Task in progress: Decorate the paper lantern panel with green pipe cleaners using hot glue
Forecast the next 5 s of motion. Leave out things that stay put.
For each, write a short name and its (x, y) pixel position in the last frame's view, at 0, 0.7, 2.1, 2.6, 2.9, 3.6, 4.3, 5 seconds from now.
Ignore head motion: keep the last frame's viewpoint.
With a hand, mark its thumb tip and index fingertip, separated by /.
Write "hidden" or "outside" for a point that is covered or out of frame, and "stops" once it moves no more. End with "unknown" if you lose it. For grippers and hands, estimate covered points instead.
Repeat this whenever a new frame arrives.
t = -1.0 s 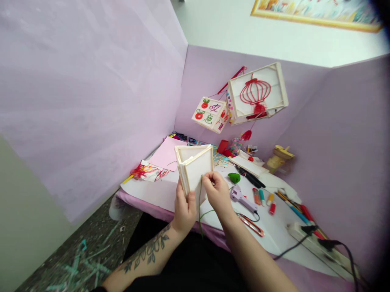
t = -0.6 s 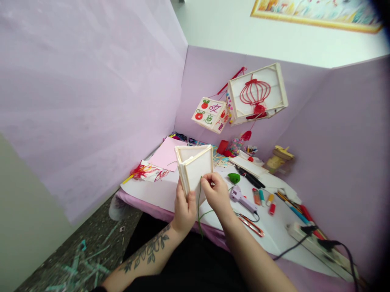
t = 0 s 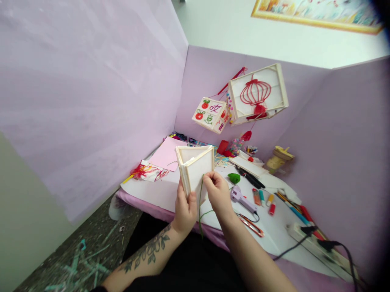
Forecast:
left hand: (192, 194)/(183, 178) (193, 195)/(184, 179) (190, 192)/(181, 178) (190, 190)/(182, 177) (188, 188)/(181, 176) (188, 187)/(180, 174) (187, 187)/(180, 174) (186, 184)/(179, 172)
right hand: (205, 177)/(205, 180) (206, 176)/(205, 180) (215, 188)/(213, 183) (207, 196)/(203, 189) (210, 198)/(206, 192) (207, 199)/(204, 194) (206, 202)/(204, 196) (204, 207)/(200, 197)

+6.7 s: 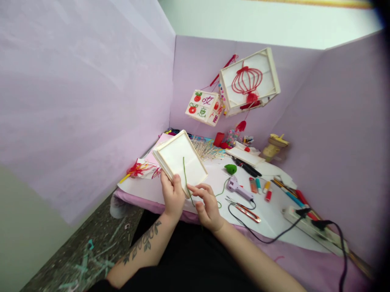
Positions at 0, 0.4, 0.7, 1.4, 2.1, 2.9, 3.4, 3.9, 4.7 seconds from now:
left hand: (176, 174)/(169, 164) (174, 172)/(166, 163) (171, 171)/(164, 162) (171, 172)/(165, 164) (169, 171)/(162, 162) (168, 171)/(163, 162) (168, 171)/(161, 162) (176, 170)/(170, 160) (167, 177)/(160, 166)
right hand: (197, 202)/(190, 190) (193, 207)/(187, 193) (195, 204)/(190, 188) (185, 199)/(182, 183) (192, 209)/(185, 191) (188, 202)/(184, 195) (196, 192)/(190, 190) (217, 191)/(223, 185) (229, 179)/(234, 175)

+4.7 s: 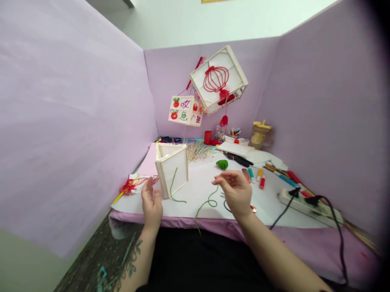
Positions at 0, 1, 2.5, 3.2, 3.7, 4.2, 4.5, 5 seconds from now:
triangular white paper lantern with wooden frame: (172, 169) (172, 169) (172, 169) (172, 169) (172, 166) (168, 163) (162, 170) (159, 177)
short green strand: (172, 187) (172, 187) (172, 187) (172, 187) (173, 183) (165, 176) (167, 185) (169, 190)
left hand: (157, 189)/(150, 179) (158, 189)/(156, 183) (126, 238)/(133, 229) (151, 197)/(154, 206) (168, 185)/(166, 187) (161, 171)/(151, 164) (159, 172)/(147, 164) (155, 182)/(137, 179)
right hand: (214, 178)/(219, 173) (211, 165)/(211, 168) (210, 176)/(207, 177) unknown

